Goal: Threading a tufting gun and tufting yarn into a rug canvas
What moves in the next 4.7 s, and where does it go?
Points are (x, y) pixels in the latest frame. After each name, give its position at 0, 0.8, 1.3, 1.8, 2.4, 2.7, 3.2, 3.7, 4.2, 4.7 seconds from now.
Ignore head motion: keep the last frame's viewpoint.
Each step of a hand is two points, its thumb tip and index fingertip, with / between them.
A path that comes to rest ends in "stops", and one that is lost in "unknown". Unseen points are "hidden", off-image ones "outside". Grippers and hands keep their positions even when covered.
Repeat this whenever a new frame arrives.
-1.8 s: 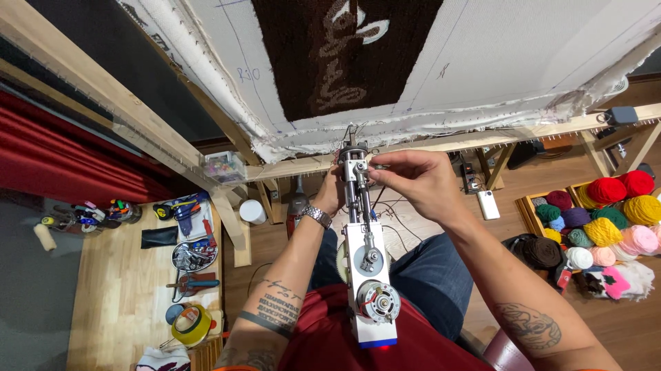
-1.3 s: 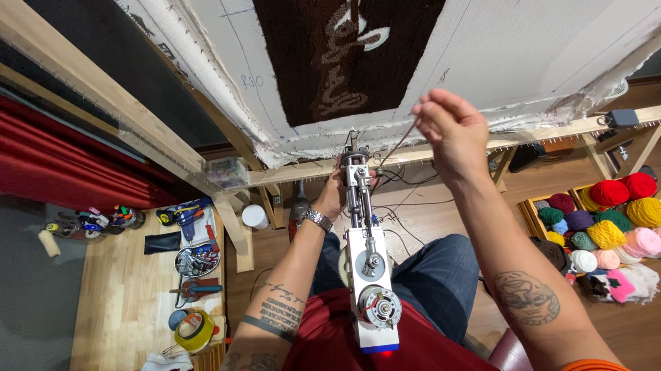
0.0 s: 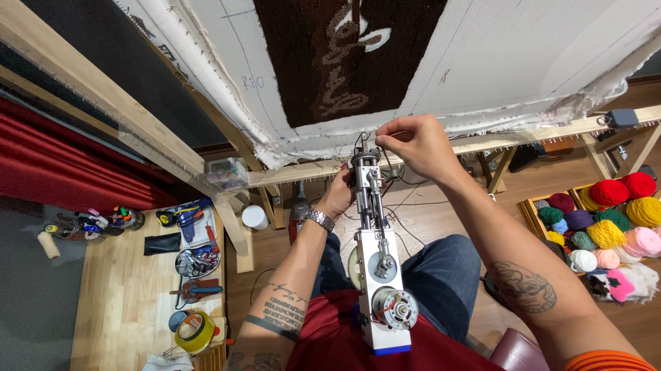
dark brown yarn strand: (386, 159) (384, 170) (393, 172) (392, 176) (385, 170) (382, 173) (383, 172) (355, 140) stops
left hand: (378, 186)/(376, 178) (382, 182)/(387, 175) (381, 185)/(385, 174) (377, 186)/(382, 171) (379, 184)/(381, 172) (372, 186)/(374, 174) (370, 189)/(367, 172) (365, 192)/(362, 184) (379, 185)/(377, 174) (376, 185)/(377, 172)
right hand: (376, 142)/(375, 133) (378, 158)/(376, 152) (378, 145)/(348, 131) (370, 140)/(345, 151) (388, 115)/(354, 117) (368, 140)/(354, 122) (366, 136)/(350, 126) (354, 121)/(346, 121) (359, 127)/(348, 128) (359, 130)/(349, 130)

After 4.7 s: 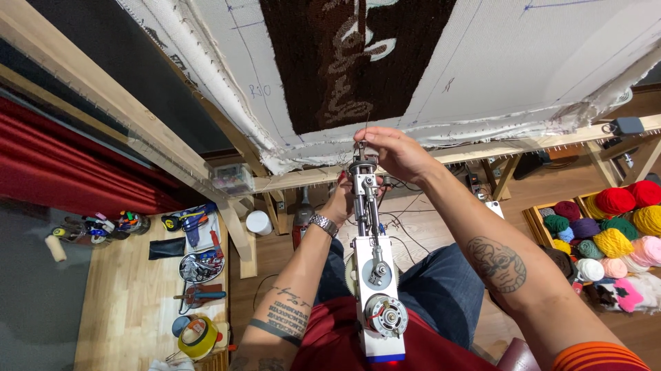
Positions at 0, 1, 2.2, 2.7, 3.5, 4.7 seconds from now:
dark brown yarn strand: (362, 150) (362, 150) (369, 153) (363, 151) (365, 147) (387, 176)
left hand: (382, 191)/(383, 179) (376, 194)/(372, 182) (381, 191)/(385, 179) (381, 193)/(384, 180) (371, 195)/(369, 185) (345, 178)/(352, 177)
right hand: (366, 137)/(357, 137) (361, 136)/(339, 134) (368, 149)/(362, 139) (368, 147)/(360, 128) (368, 132)/(359, 128) (393, 149)/(382, 133)

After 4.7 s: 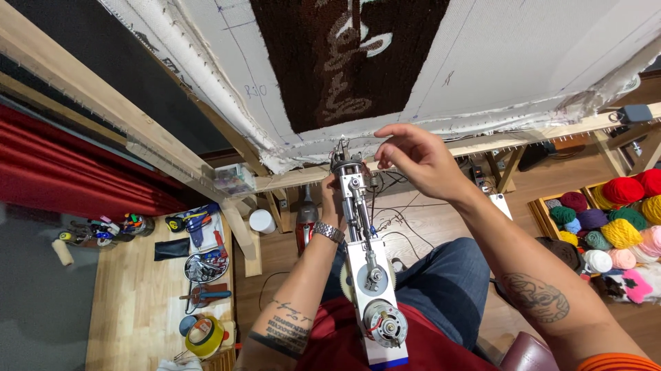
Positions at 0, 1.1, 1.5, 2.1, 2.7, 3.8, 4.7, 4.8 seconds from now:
dark brown yarn strand: (381, 177) (368, 180) (368, 180) (374, 180) (371, 177) (370, 159) stops
left hand: (342, 177)/(349, 176) (338, 180)/(351, 183) (340, 172)/(354, 181) (341, 168)/(353, 183) (336, 171)/(352, 183) (341, 176)/(352, 180) (364, 185)/(366, 181) (362, 183)/(364, 182)
right hand: (386, 150)/(374, 133) (367, 167)/(358, 154) (369, 165)/(364, 146) (384, 164)/(370, 143) (371, 155)/(367, 138) (367, 145)/(361, 138) (371, 170)/(356, 146) (369, 167)/(356, 148)

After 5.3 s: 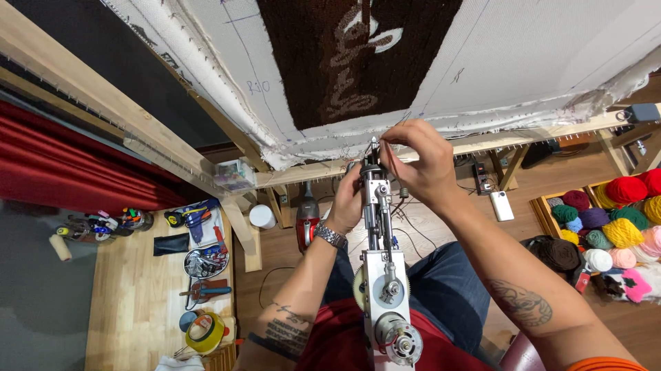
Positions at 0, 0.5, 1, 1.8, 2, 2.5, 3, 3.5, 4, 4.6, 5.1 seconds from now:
white tufting gun: (385, 279) (380, 277) (379, 281) (381, 278) (384, 275) (386, 274) (386, 277) (385, 275) (385, 275) (393, 268) (392, 272)
dark brown yarn strand: (390, 162) (394, 161) (382, 162) (389, 163) (408, 169) (400, 169) (379, 152) (400, 182) (398, 181) (405, 183) (410, 185)
left hand: (376, 177)/(380, 175) (350, 161)/(356, 158) (348, 163)/(361, 151) (367, 169)/(367, 154) (366, 169)/(366, 153) (360, 163)/(372, 157) (363, 165)/(370, 158) (363, 167)/(371, 161) (360, 170)/(358, 142) (358, 163)/(350, 136) (366, 165)/(369, 145)
right hand: (380, 144)/(382, 139) (392, 143)/(390, 141) (382, 150)/(379, 147) (381, 148)/(375, 139) (387, 142)/(380, 137) (381, 135)/(378, 138) (383, 139)/(378, 142) (368, 169)/(359, 162) (378, 156)/(368, 149) (394, 142)/(371, 135) (376, 159)/(369, 141)

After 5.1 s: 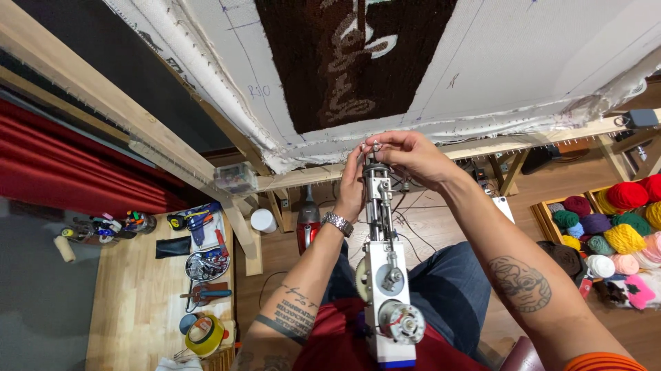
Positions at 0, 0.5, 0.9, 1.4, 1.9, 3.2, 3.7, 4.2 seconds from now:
white tufting gun: (386, 269) (383, 267) (378, 265) (381, 266) (381, 265) (358, 273) stops
dark brown yarn strand: (402, 182) (402, 175) (395, 170) (390, 175) (388, 171) (390, 182) stops
left hand: (361, 165)/(364, 145) (356, 162)/(366, 158) (350, 165)/(360, 168) (353, 165)/(362, 169) (351, 165)/(363, 166) (350, 167)/(365, 162) (352, 165)/(358, 161) (353, 165)/(357, 151)
right hand: (369, 157)/(363, 140) (397, 146)/(384, 140) (410, 160)/(399, 150) (383, 159)/(382, 156) (376, 145)/(375, 153) (385, 166)/(372, 151) (390, 161)/(378, 156) (387, 157)/(373, 158)

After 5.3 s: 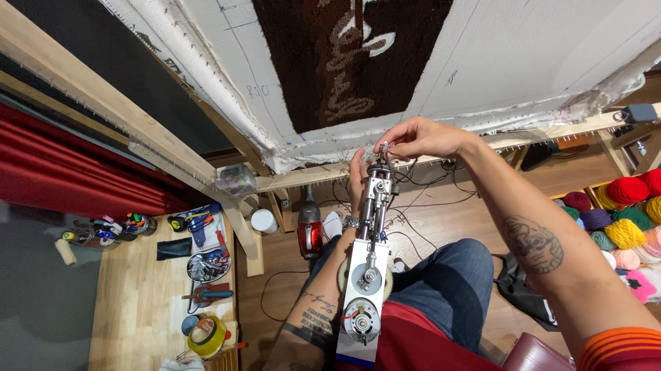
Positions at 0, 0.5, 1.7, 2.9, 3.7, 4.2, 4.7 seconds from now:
white tufting gun: (368, 269) (364, 268) (358, 267) (355, 261) (341, 274) stops
wire threader with red tassel: (398, 171) (400, 174) (424, 184) (481, 144) (459, 75) stops
left hand: (366, 166)/(364, 150) (365, 164)/(368, 150) (358, 159)/(386, 158) (352, 158)/(389, 167) (337, 174)/(365, 180) (334, 176)/(363, 171) (335, 172)/(361, 167)
right hand: (387, 155)/(378, 151) (400, 160)/(395, 161) (410, 173)/(406, 173) (493, 87)/(493, 81) (515, 21)/(515, 18) (512, 17)/(508, 19) (494, 31)/(514, 25)

